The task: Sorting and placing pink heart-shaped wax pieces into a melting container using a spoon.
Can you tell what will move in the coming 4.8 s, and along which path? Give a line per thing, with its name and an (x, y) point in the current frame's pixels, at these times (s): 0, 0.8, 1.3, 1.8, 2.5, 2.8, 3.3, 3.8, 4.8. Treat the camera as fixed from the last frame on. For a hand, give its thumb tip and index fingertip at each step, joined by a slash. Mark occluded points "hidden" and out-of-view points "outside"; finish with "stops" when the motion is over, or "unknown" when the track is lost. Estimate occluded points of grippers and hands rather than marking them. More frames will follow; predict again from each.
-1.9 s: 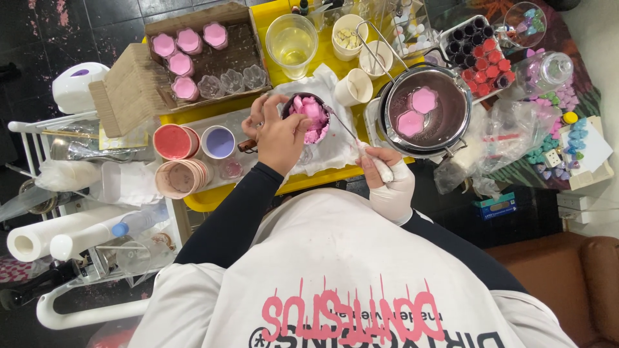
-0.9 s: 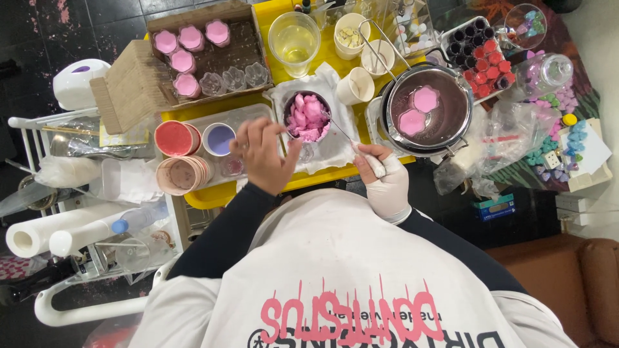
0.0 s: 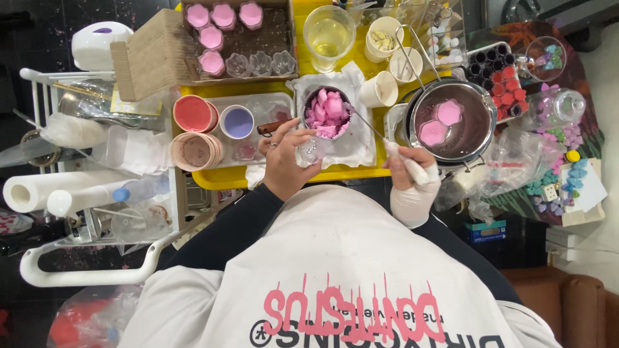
metal spoon with white-wrapped handle: (385, 140) (381, 173) (368, 179) (361, 192) (363, 190) (363, 190) (362, 177) (361, 186) (363, 184)
small clear flower-shaped mold: (310, 151) (322, 157) (320, 169) (321, 168) (320, 165) (320, 164) (319, 160) (321, 156) (321, 152)
left hand: (319, 159)/(304, 142) (330, 165)/(332, 148) (319, 185)/(327, 174) (321, 180)/(332, 167) (319, 173)/(329, 163) (318, 174)/(329, 163) (318, 156)/(328, 147) (325, 146)/(328, 143) (331, 141)/(330, 138)
right hand: (394, 162)/(402, 153) (388, 180)/(390, 174) (373, 189)/(371, 184) (365, 207)/(365, 202) (368, 202)/(369, 198) (368, 202)/(368, 200) (367, 187)/(367, 184) (365, 197)/(366, 195) (367, 194)/(370, 194)

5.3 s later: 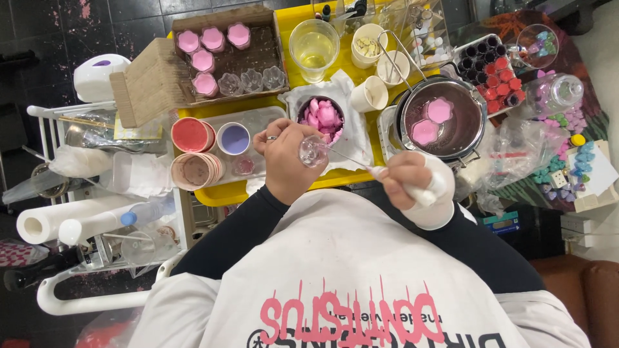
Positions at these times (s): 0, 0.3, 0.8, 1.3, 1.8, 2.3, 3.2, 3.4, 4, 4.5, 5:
metal spoon with white-wrapped handle: (375, 172) (378, 163) (376, 166) (370, 168) (362, 179) (358, 172) (356, 174) (354, 175) (355, 180) (358, 174) (347, 174)
left hand: (325, 155)/(320, 142) (329, 159)/(324, 145) (330, 161)/(323, 145) (326, 158)/(326, 144) (326, 150)/(323, 141) (322, 143)/(322, 139) (321, 138)/(320, 131) stops
right hand: (385, 178)/(390, 178) (394, 165)/(399, 165) (390, 169)/(394, 166) (380, 174)/(385, 176) (370, 184)/(376, 190) (366, 179)/(370, 179) (367, 183)/(373, 186) (366, 180)/(370, 181) (365, 186)/(372, 188) (369, 180)/(377, 185) (356, 183)/(362, 186)

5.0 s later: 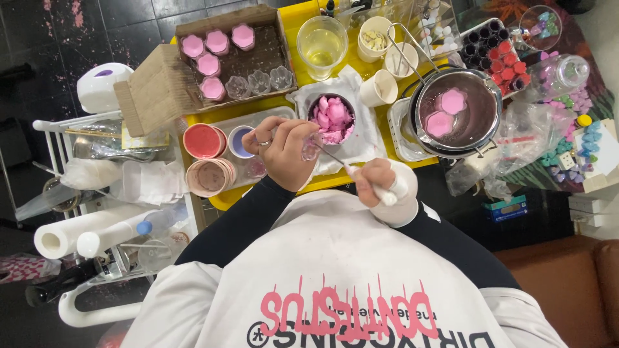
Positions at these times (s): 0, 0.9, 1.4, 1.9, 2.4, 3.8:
metal spoon with white-wrapped handle: (350, 169) (349, 179) (376, 162) (374, 160) (373, 163) (369, 132)
small clear flower-shaped mold: (311, 148) (321, 150) (327, 148) (331, 151) (326, 145) (339, 145)
left hand: (318, 134)/(316, 129) (334, 150)/(330, 136) (335, 151)/(335, 136) (333, 153)/(347, 139) (326, 150)/(340, 135) (332, 135)/(345, 135)
right hand: (360, 178)/(366, 180) (349, 193)/(354, 182) (387, 160)/(385, 163) (379, 165)/(383, 160) (379, 176)/(383, 165) (366, 124)/(374, 133)

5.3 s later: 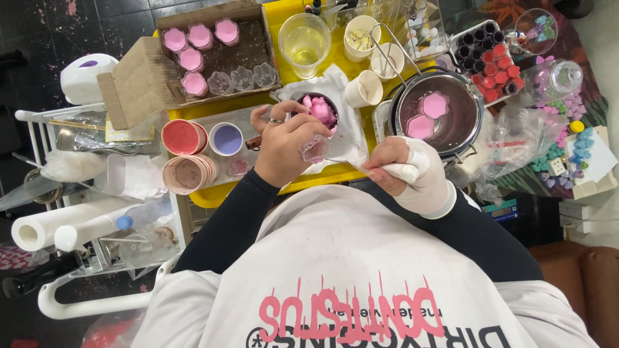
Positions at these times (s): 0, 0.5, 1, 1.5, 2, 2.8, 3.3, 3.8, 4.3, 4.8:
metal spoon with white-wrapped handle: (364, 168) (359, 155) (371, 162) (348, 170) (361, 151) (381, 145) (366, 157) (347, 170) (358, 168) (354, 165)
left hand: (324, 147)/(327, 138) (325, 145)/(325, 139) (325, 151)/(324, 137) (333, 150)/(321, 138) (330, 156)/(319, 122) (333, 152)/(317, 132) (333, 158)/(327, 138) (333, 146)/(319, 136) (335, 148)/(316, 135) (331, 157)/(324, 134)
right hand: (367, 171)/(372, 167) (361, 160)/(365, 156) (379, 164)/(381, 161) (353, 177)/(358, 174) (368, 149)/(369, 152) (410, 135)/(401, 150) (376, 154)/(377, 160) (355, 170)/(360, 174) (374, 166)/(376, 169) (362, 163)/(364, 168)

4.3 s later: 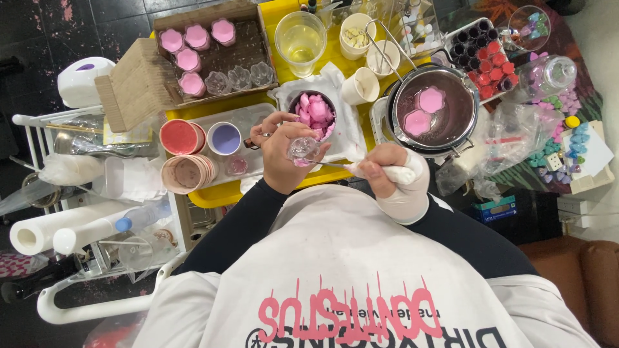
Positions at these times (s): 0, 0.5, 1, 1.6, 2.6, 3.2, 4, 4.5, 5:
metal spoon with white-wrapped handle: (353, 167) (349, 164) (344, 171) (355, 159) (341, 152) (349, 155) (335, 156) (349, 155) (345, 171)
left hand: (330, 147)/(311, 134) (326, 157)/(319, 134) (332, 147)/(319, 136) (333, 153)/(318, 135) (326, 138)/(303, 129) (317, 132)/(296, 123) (326, 140)/(302, 128) (318, 137)/(298, 126) (323, 145)/(307, 133)
right hand: (369, 165)/(371, 168) (357, 162)/(359, 167) (351, 173)/(358, 174) (365, 158)/(368, 162) (356, 148)/(353, 151) (371, 148)/(365, 153) (344, 156)/(347, 159) (368, 156)/(365, 158) (355, 175)/(360, 172)

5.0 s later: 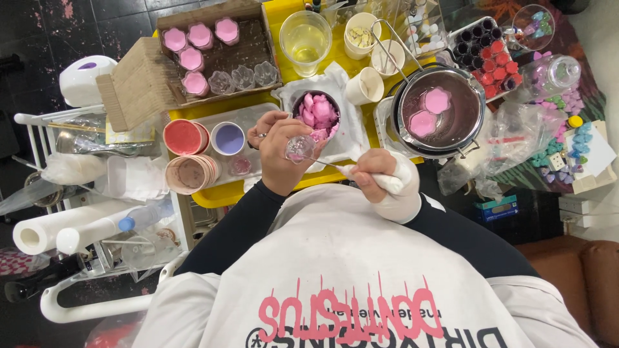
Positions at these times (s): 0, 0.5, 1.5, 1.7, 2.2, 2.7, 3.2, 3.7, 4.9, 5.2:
metal spoon with white-wrapped handle: (346, 170) (352, 174) (342, 147) (351, 148) (350, 147) (341, 143) (346, 141) (344, 140) (383, 137) (388, 132)
left hand: (325, 144)/(309, 132) (326, 145)/(308, 132) (320, 135)/(303, 126) (318, 133)/(299, 124) (321, 136)/(305, 127) (320, 135)/(301, 126) (314, 133)/(298, 124) (315, 130)/(291, 122) (313, 138)/(284, 120) (311, 150)/(308, 130)
right hand: (357, 174)/(362, 172) (367, 176)/(369, 174) (359, 141)/(348, 147) (370, 140)/(358, 147) (369, 136)/(364, 139) (354, 135)/(348, 140) (369, 131)/(365, 134) (362, 129)/(358, 133) (415, 131)/(411, 131) (431, 132)/(419, 127)

